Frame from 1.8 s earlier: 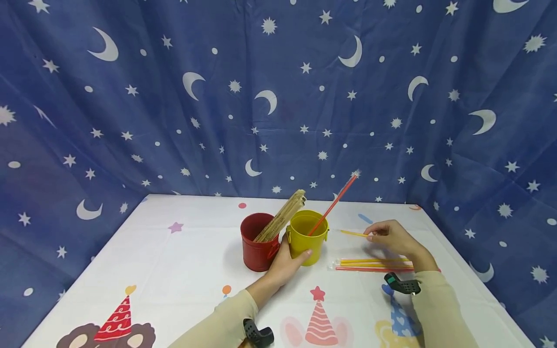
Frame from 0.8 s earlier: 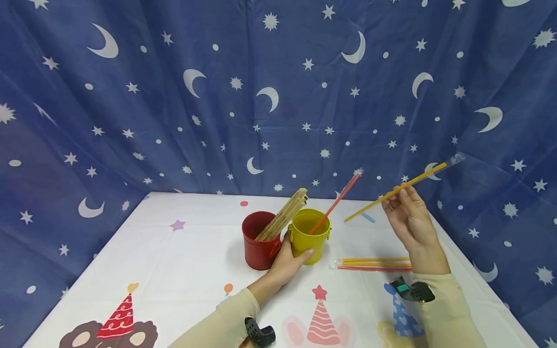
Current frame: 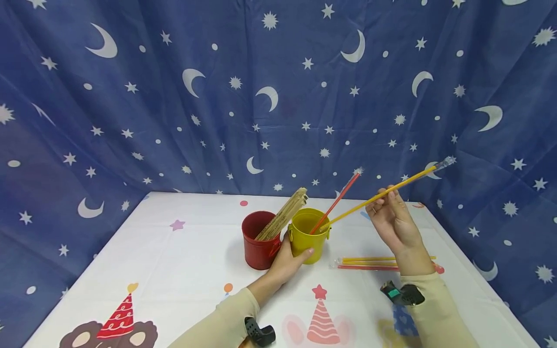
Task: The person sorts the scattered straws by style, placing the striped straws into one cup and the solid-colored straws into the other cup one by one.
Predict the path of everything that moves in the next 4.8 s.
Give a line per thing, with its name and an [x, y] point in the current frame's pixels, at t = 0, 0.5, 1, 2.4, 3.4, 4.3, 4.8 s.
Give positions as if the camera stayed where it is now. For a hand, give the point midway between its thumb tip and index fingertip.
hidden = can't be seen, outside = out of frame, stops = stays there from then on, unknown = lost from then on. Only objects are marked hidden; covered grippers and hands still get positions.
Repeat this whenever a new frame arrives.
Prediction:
yellow wrapped straw: [379, 196] [355, 204] [343, 208] stops
right hand: [387, 191] [355, 203] [341, 212] [362, 220] [363, 249] [366, 257] [364, 255]

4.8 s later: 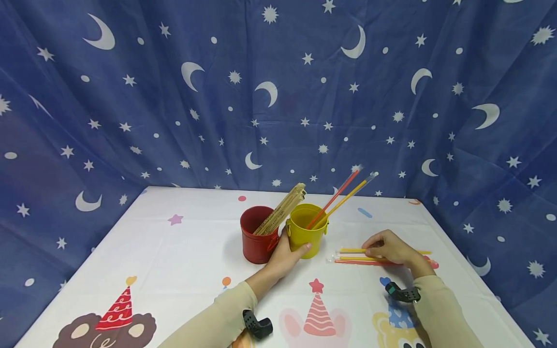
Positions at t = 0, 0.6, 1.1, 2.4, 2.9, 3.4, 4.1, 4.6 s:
yellow wrapped straw: [385, 251] [368, 239] [368, 230] [388, 205] [387, 195] [376, 196] [372, 195] [357, 200]
right hand: [361, 251] [360, 239] [362, 226] [399, 192] [402, 183] [394, 185] [391, 186] [365, 194]

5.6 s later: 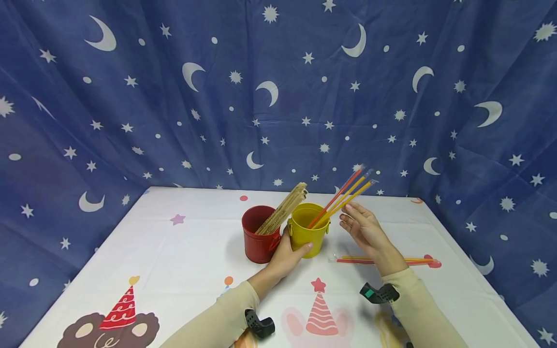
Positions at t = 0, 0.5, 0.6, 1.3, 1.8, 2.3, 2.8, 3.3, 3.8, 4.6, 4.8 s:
yellow wrapped straw: [385, 258] [385, 258] [385, 258] [385, 258] [385, 258] [384, 258] [384, 258] [384, 257] [383, 257] [375, 239] [376, 237]
right hand: [344, 205] [346, 206] [347, 206] [361, 235] [372, 250] [372, 256] [371, 257] [370, 257] [370, 257] [370, 239] [369, 235]

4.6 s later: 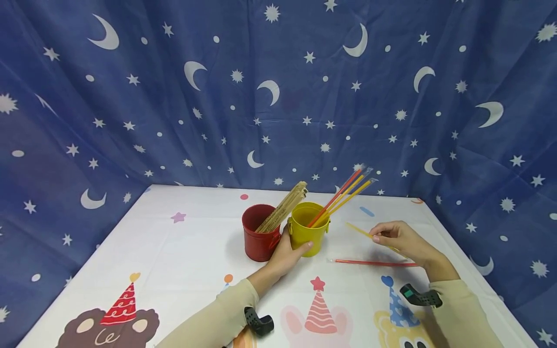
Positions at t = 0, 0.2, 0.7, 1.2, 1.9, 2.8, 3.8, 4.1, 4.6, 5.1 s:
yellow wrapped straw: [374, 239] [375, 237] [373, 225] [375, 203] [380, 180] [355, 188] [340, 201] stops
right hand: [369, 239] [369, 235] [370, 225] [373, 201] [380, 178] [355, 188] [342, 200] [343, 199] [344, 199] [356, 201]

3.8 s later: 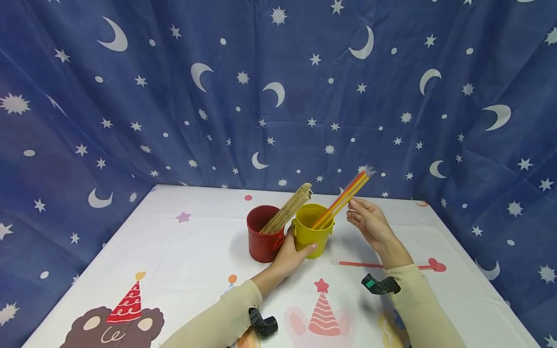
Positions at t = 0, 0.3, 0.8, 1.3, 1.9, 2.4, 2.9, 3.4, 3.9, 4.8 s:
red wrapped straw: [381, 266] [381, 266] [381, 266] [381, 266] [381, 266] [381, 266] [381, 266] [380, 265] [378, 264] [379, 251]
right hand: [347, 201] [348, 201] [349, 201] [361, 203] [368, 227] [367, 251] [368, 261] [363, 264] [362, 264] [370, 251]

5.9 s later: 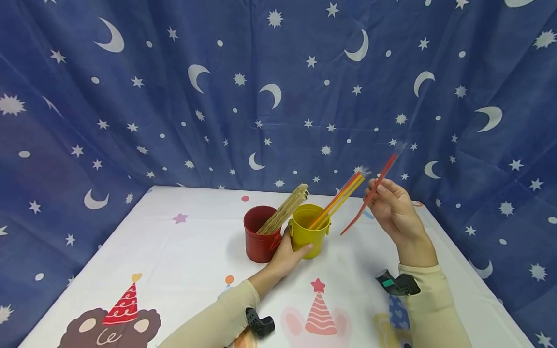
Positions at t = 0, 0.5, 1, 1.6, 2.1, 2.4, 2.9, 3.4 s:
red wrapped straw: [372, 194] [382, 189] [377, 189] [360, 193] [353, 194] [347, 198] [340, 200] [340, 201]
right hand: [373, 185] [391, 180] [388, 179] [370, 185] [356, 189] [350, 191] [341, 196] unknown

